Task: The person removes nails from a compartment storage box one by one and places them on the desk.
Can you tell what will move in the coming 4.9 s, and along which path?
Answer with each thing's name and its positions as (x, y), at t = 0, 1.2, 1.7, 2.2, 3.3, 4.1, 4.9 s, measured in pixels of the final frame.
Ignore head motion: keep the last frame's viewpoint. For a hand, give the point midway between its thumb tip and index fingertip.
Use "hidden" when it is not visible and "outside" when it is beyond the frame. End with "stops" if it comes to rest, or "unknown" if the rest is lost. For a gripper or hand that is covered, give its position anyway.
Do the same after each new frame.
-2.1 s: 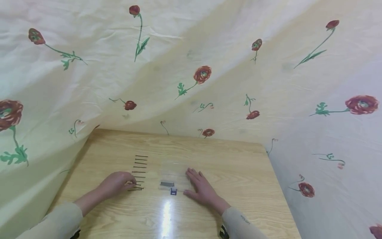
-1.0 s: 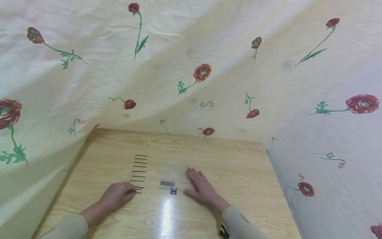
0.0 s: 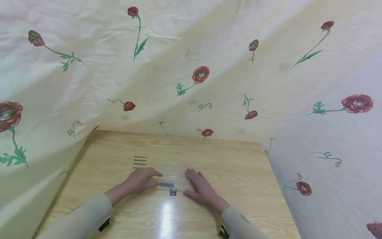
dark metal nail: hidden hidden hidden hidden (166, 181) (140, 177) (132, 194)
left hand: (166, 181) (174, 185) (174, 185) (173, 185) (173, 183) (147, 179) (138, 195)

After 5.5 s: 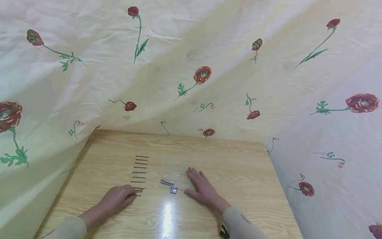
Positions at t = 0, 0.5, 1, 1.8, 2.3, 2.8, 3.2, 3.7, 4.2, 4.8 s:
dark metal nail: hidden hidden hidden hidden hidden (167, 182) (159, 176) (138, 188) (136, 198) (135, 196)
left hand: (141, 197) (158, 184) (175, 181) (177, 184) (175, 184) (175, 183) (167, 179) (146, 192) (143, 200) (144, 199)

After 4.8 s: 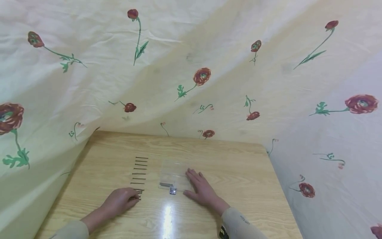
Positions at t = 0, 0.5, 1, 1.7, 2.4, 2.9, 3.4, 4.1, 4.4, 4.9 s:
dark metal nail: hidden hidden hidden hidden hidden hidden hidden (166, 180) (156, 177) (137, 187)
left hand: (144, 201) (145, 201) (153, 191) (172, 184) (174, 184) (175, 186) (174, 186) (172, 182) (163, 179) (143, 190)

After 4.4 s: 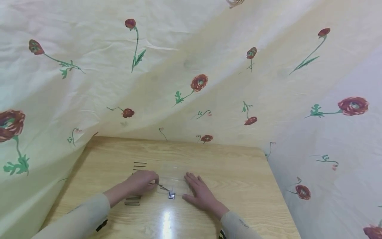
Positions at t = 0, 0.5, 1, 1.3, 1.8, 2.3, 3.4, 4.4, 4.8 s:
dark metal nail: (155, 184) (137, 195) (132, 209) (132, 208) (133, 208) hidden (134, 210) stops
left hand: (163, 186) (142, 198) (139, 209) (138, 210) (138, 209) (151, 197) (171, 188) stops

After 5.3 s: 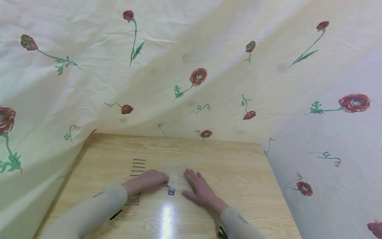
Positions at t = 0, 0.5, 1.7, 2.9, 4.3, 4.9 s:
dark metal nail: (164, 183) (163, 178) (132, 207) stops
left hand: (172, 185) (169, 180) (138, 209) (158, 189) (173, 184) (174, 184)

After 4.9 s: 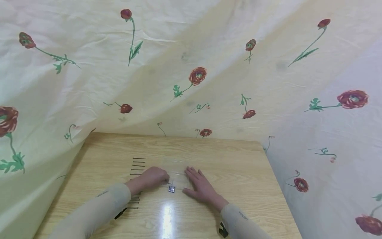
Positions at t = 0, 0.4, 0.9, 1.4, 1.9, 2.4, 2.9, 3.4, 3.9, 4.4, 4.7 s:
dark metal nail: hidden hidden hidden (167, 181) (167, 178) (170, 175) (166, 175) (149, 187) (139, 211) (134, 217) (133, 216)
left hand: (173, 183) (172, 181) (171, 181) (171, 181) (172, 180) (176, 177) (173, 176) (156, 188) (144, 213) (138, 219) (139, 217)

